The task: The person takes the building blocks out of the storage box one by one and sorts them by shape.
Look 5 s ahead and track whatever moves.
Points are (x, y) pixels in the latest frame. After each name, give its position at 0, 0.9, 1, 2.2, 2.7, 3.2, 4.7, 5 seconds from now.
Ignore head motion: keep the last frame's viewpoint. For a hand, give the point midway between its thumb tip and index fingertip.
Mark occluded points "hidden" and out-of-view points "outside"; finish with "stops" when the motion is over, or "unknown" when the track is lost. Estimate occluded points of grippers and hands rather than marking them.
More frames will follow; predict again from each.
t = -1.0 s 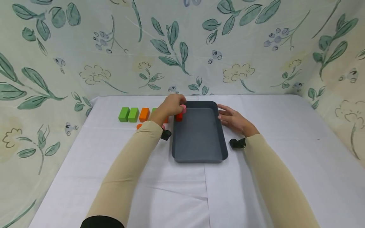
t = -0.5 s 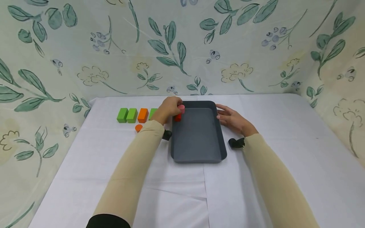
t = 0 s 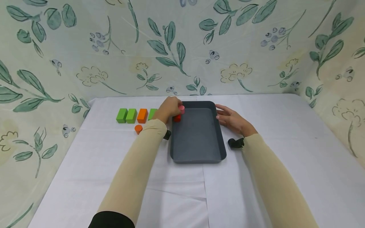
pink cylinder block: (181, 109) (182, 106) (182, 104) (177, 102) (157, 109) (134, 119) (128, 129) (127, 129)
left hand: (184, 108) (186, 104) (186, 103) (182, 102) (161, 109) (139, 118) (130, 127) (128, 114)

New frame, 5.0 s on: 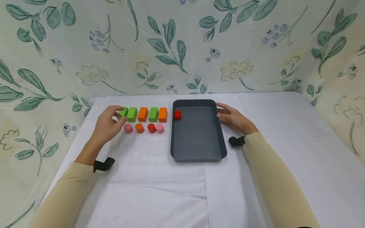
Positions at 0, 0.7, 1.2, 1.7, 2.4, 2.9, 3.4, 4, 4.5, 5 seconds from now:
red cylinder block: (177, 115) (177, 115) (178, 114) (179, 115) (180, 115) (184, 116) (183, 115) (183, 112) (179, 113) (159, 115)
left hand: (128, 113) (171, 108) (180, 114) (181, 115) (182, 115) (188, 118) (188, 116) (188, 111) (182, 114) (162, 116)

